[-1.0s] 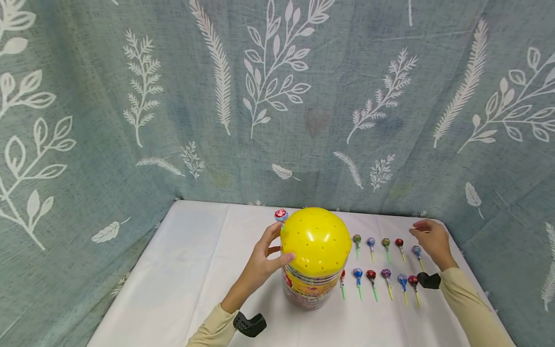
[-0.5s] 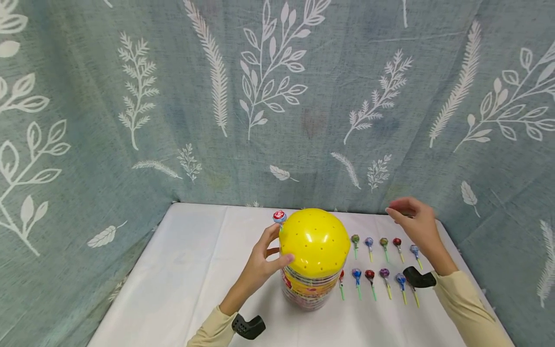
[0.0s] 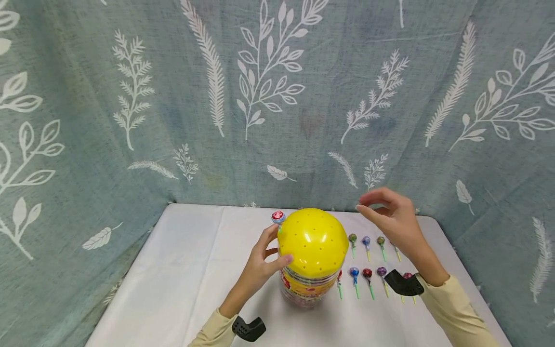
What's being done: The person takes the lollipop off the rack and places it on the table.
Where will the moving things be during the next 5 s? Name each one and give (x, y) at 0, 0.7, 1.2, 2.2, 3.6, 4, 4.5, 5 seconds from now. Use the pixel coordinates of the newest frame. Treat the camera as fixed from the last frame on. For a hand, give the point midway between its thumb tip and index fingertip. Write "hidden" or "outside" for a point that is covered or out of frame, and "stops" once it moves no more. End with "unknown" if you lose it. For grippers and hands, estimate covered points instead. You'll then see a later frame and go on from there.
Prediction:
red and blue wrapped lollipop: (278, 218) (278, 218) (278, 218) (298, 204) (382, 223) (398, 234) (413, 248) (422, 265)
right hand: (349, 204) (295, 212) (272, 217) (287, 206) (372, 226) (388, 236) (401, 249) (409, 264)

